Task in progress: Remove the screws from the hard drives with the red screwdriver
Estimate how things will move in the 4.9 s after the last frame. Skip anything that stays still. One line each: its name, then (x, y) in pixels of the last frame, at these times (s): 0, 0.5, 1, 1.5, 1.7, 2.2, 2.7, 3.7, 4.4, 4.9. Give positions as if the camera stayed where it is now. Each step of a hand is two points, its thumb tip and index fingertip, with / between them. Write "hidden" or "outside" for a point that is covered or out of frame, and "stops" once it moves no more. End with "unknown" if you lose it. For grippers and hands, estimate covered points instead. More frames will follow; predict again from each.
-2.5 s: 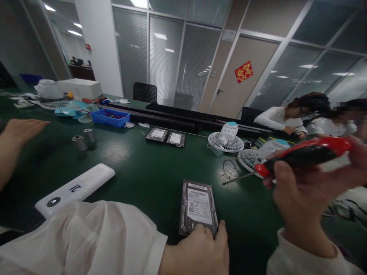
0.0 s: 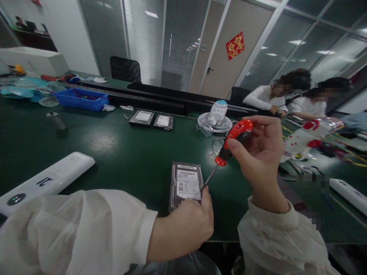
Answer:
red and black screwdriver: (230, 145) (234, 149) (237, 149) (235, 149) (234, 150) (236, 149) (236, 149) (231, 146) (230, 146) (234, 149)
right hand: (225, 140)/(243, 124) (228, 144)/(247, 118) (235, 142)/(259, 111) (242, 143)/(256, 112) (233, 144)/(248, 118) (237, 142)/(254, 114) (241, 143)/(260, 113) (238, 139)/(250, 114) (234, 141)/(245, 116) (235, 140)/(246, 112)

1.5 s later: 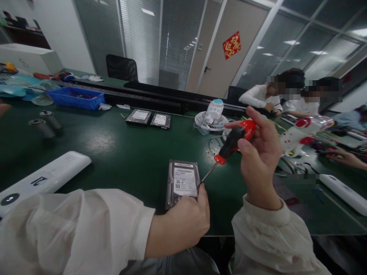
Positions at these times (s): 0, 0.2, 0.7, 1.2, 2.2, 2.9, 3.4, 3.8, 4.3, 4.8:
right hand: (236, 139)/(249, 109) (228, 140)/(241, 115) (232, 139)/(247, 111) (235, 140)/(252, 110) (232, 135)/(243, 111) (228, 138)/(238, 113) (229, 137)/(239, 110) (225, 138)/(248, 102) (226, 138)/(241, 107) (230, 138)/(240, 111)

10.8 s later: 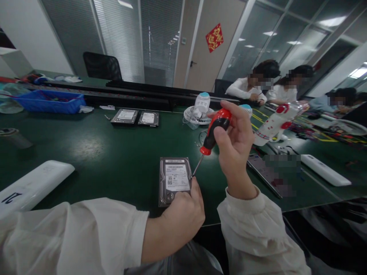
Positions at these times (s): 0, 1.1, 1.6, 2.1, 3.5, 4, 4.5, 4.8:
right hand: (211, 130)/(220, 104) (210, 131)/(224, 104) (213, 129)/(223, 106) (221, 130)/(232, 99) (214, 127)/(227, 108) (217, 127)/(229, 108) (217, 127)/(228, 107) (220, 128)/(228, 107)

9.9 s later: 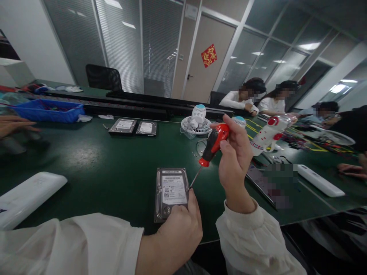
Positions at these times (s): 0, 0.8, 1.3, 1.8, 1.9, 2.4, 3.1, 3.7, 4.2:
left hand: (195, 219)/(197, 198) (194, 219)/(197, 199) (194, 219)/(197, 199) (193, 219)/(196, 198) (193, 219)/(196, 199) (197, 218)/(197, 198) (197, 214)/(197, 195) stops
right hand: (221, 140)/(225, 118) (213, 144)/(222, 121) (211, 142)/(226, 125) (214, 142)/(225, 122) (207, 143)/(224, 121) (208, 141)/(223, 122) (211, 138)/(218, 117) (202, 138)/(212, 125) unknown

